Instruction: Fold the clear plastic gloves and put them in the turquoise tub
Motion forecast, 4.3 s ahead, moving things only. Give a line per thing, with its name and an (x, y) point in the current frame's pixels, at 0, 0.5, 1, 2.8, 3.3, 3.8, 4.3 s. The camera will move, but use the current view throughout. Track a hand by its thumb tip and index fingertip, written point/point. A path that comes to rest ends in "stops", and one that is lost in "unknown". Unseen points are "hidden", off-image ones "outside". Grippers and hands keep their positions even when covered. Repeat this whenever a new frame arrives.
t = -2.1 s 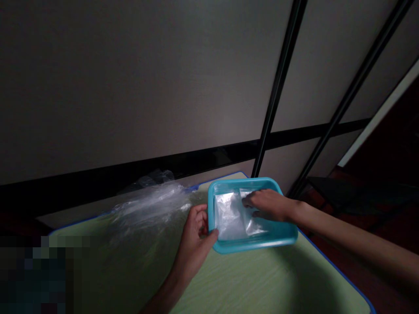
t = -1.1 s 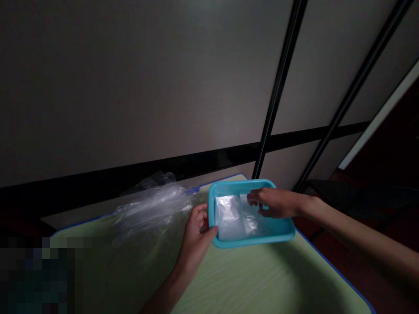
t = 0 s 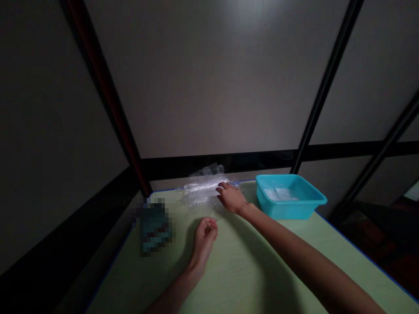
clear plastic glove: hidden (213, 186) (217, 189) (251, 250) (261, 275) (260, 279) (247, 267)
left hand: (217, 229)/(216, 222) (211, 234)/(212, 231) (207, 221)/(204, 212) unknown
right hand: (220, 197)/(219, 194) (217, 192)/(217, 187) (224, 184)/(218, 190) (267, 216)/(260, 219) (268, 219)/(254, 217) (240, 252)/(233, 225) (253, 228)/(245, 217)

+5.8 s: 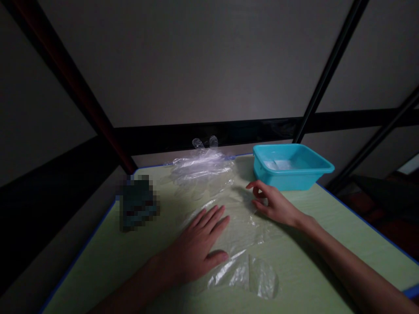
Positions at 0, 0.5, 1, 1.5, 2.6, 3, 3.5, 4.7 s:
clear plastic glove: (238, 241) (237, 239) (235, 234) (250, 258) (254, 255) (252, 253) (249, 249) (245, 252)
left hand: (224, 256)/(232, 220) (224, 254)/(231, 216) (222, 244)/(233, 219) (235, 268)/(252, 277) (229, 261)/(232, 220) (225, 258)/(226, 216) (228, 261)/(225, 218) (215, 226)/(219, 207)
right hand: (257, 202)/(248, 192) (261, 218)/(254, 214) (268, 267)/(265, 274) (268, 226)/(268, 222) (241, 223)/(232, 198) (240, 236)/(233, 200) (242, 210)/(239, 190) (248, 228)/(235, 206)

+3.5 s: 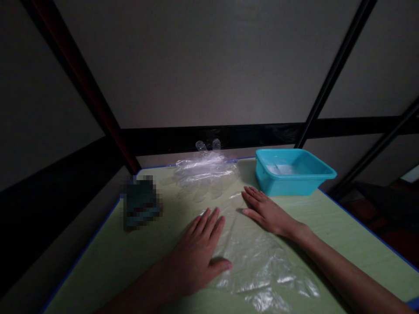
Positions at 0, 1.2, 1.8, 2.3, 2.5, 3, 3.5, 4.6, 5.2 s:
clear plastic glove: (250, 253) (247, 256) (238, 258) (238, 245) (238, 243) (240, 240) stops
left hand: (230, 264)/(226, 221) (217, 228)/(221, 210) (226, 246)/(227, 214) (215, 235)/(216, 207) (220, 244)/(224, 210) (226, 246)/(231, 215) unknown
right hand: (244, 214)/(241, 194) (250, 232)/(237, 209) unknown

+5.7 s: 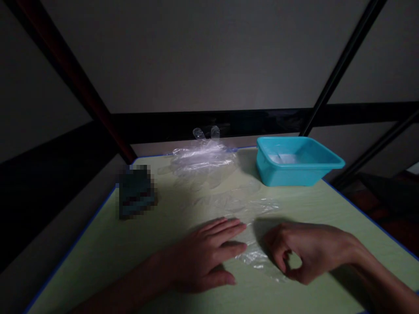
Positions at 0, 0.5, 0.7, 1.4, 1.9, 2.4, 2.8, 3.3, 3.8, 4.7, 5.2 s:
clear plastic glove: (237, 228) (235, 220) (236, 218) (237, 218) (234, 231) (239, 252) (243, 255) (246, 261) (246, 269) (237, 252) (233, 212)
left hand: (236, 291)/(249, 249) (226, 260)/(241, 259) (233, 276)/(248, 267) (232, 260)/(243, 248) (243, 286)/(252, 267) (248, 276)/(257, 265) (209, 212)/(215, 199) (232, 220)/(239, 216) (222, 215)/(234, 213) (221, 211)/(232, 209) (208, 192)/(229, 205)
right hand: (298, 275)/(292, 283) (273, 229)/(273, 231) (260, 207)/(261, 206) (262, 199)/(255, 195) (254, 215)/(238, 204) (255, 227)/(234, 218) (265, 205)/(248, 191) (252, 209)/(249, 217) (289, 278)/(291, 286) (284, 273)/(280, 281) (249, 184)/(254, 187)

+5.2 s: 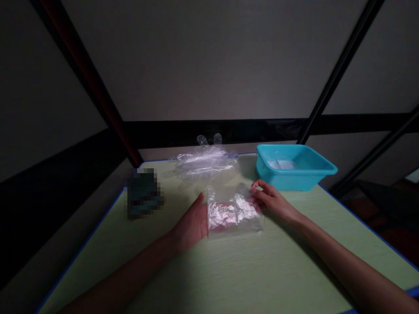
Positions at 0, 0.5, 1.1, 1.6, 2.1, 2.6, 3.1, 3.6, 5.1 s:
clear plastic glove: (234, 214) (234, 212) (233, 213) (232, 213) (230, 212) (234, 217) (229, 228) (236, 233) (233, 228)
left hand: (211, 194)/(231, 207) (218, 199)/(217, 191) (235, 246)/(240, 210) (235, 264)/(238, 221) (221, 246)/(228, 218) (212, 216)/(214, 220) (225, 190)/(222, 196) (219, 196)/(224, 192) (202, 215)/(206, 208)
right hand: (250, 188)/(254, 191) (249, 206)/(252, 189) (251, 242)/(239, 208) (257, 255)/(243, 218) (260, 229)/(258, 231) (262, 209)/(263, 216) (260, 214)/(265, 218) (260, 212)/(249, 200) (271, 234)/(263, 230)

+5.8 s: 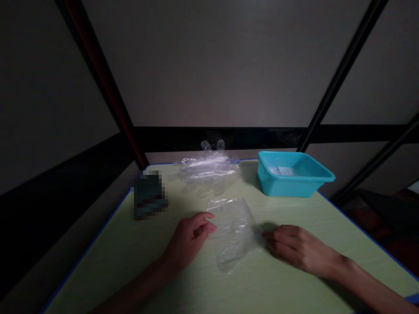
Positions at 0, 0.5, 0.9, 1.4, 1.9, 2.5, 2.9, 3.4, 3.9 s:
clear plastic glove: (234, 232) (235, 233) (228, 222) (227, 212) (227, 211) (230, 210) (230, 210) (227, 213) (230, 211)
left hand: (210, 225)/(214, 221) (210, 224)/(214, 220) (205, 221)/(209, 217) (203, 217)/(203, 205) (205, 216)/(202, 204) (228, 220)/(231, 200) (252, 230)/(238, 200) (227, 228)/(221, 203) (216, 233)/(225, 203)
right hand: (274, 248)/(270, 250) (263, 237)/(252, 231) (256, 220)/(247, 216) (249, 207)/(245, 196) (251, 206)/(246, 198) (244, 213)/(235, 193) (238, 215)/(233, 197) (239, 215)/(235, 196) (247, 208)/(240, 192)

